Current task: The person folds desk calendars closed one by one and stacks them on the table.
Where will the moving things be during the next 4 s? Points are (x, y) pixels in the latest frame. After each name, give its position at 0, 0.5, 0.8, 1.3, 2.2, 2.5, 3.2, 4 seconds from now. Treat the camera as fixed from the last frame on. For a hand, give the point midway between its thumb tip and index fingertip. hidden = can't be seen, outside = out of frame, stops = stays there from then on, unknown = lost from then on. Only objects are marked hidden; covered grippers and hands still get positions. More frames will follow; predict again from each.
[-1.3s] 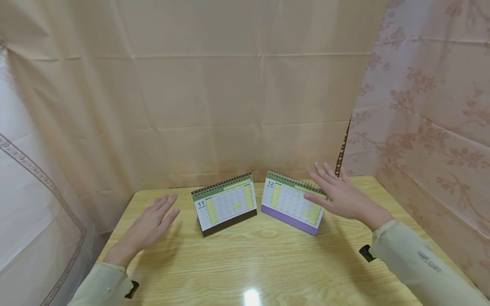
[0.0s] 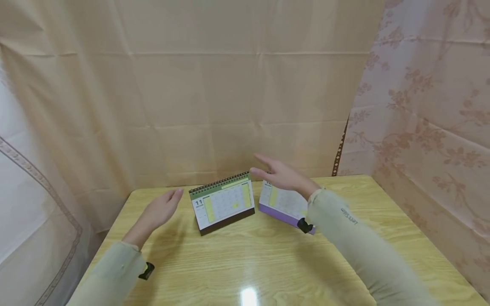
left hand: (181, 188) (189, 189) (192, 191) (196, 193) stops
right hand: (253, 161) (244, 164) (241, 175) (245, 171) stops

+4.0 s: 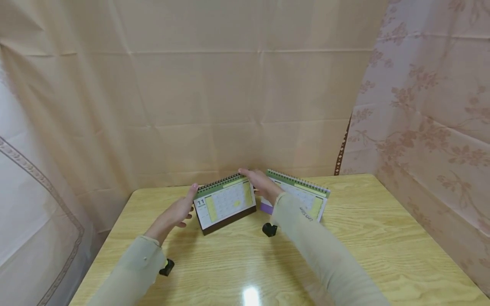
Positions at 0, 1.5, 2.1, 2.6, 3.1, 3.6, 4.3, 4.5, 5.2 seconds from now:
left hand: (197, 192) (200, 193) (201, 191) (198, 185) (195, 180) stops

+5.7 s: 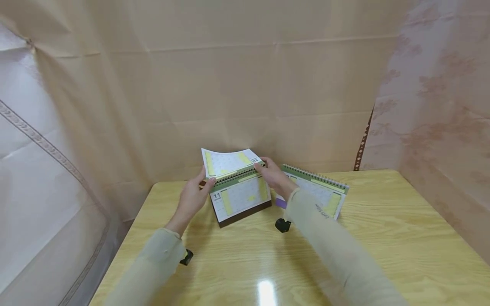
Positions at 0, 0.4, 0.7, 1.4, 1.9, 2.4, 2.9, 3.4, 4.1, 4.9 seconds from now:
left hand: (209, 172) (210, 172) (211, 171) (213, 178) (214, 180) (214, 178) (214, 179) (208, 174) (209, 184) (214, 198)
right hand: (256, 161) (257, 160) (258, 160) (257, 162) (256, 166) (256, 164) (257, 164) (263, 160) (273, 161) (273, 169)

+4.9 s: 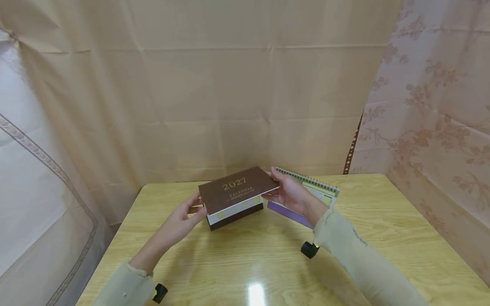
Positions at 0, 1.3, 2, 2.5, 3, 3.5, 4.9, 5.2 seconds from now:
brown desk calendar: (234, 196) (235, 199) (234, 198) (233, 198) (232, 198) (232, 198) (229, 204) (229, 205)
left hand: (206, 200) (214, 215) (215, 221) (213, 224) (210, 218) (210, 211) (208, 218) (206, 218)
right hand: (266, 172) (261, 188) (260, 190) (260, 193) (262, 191) (258, 190) (260, 201) (260, 203)

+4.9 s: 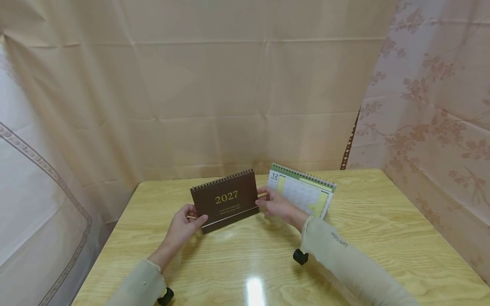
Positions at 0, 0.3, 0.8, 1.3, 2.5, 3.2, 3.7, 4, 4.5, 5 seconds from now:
brown desk calendar: (226, 201) (226, 202) (227, 203) (227, 203) (234, 213) (244, 217) stops
left hand: (204, 215) (203, 215) (204, 214) (205, 224) (204, 235) (213, 237) (216, 234) (217, 232) (218, 230) (218, 224)
right hand: (257, 198) (258, 199) (260, 204) (261, 212) (269, 224) (281, 231) (287, 229) (289, 228) (284, 223) (281, 213)

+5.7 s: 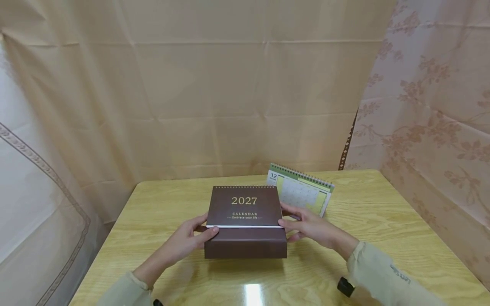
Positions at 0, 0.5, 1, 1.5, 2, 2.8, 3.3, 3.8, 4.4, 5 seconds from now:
brown desk calendar: (245, 217) (245, 217) (246, 219) (246, 222) (248, 226) (246, 227) (244, 230) (242, 233) (241, 236) (240, 238)
left hand: (219, 220) (220, 219) (222, 220) (221, 219) (219, 221) (220, 222) (216, 224) (214, 229) (214, 232) (218, 238)
right hand: (279, 212) (281, 212) (281, 212) (280, 212) (280, 215) (279, 216) (278, 221) (274, 223) (271, 224) (270, 227)

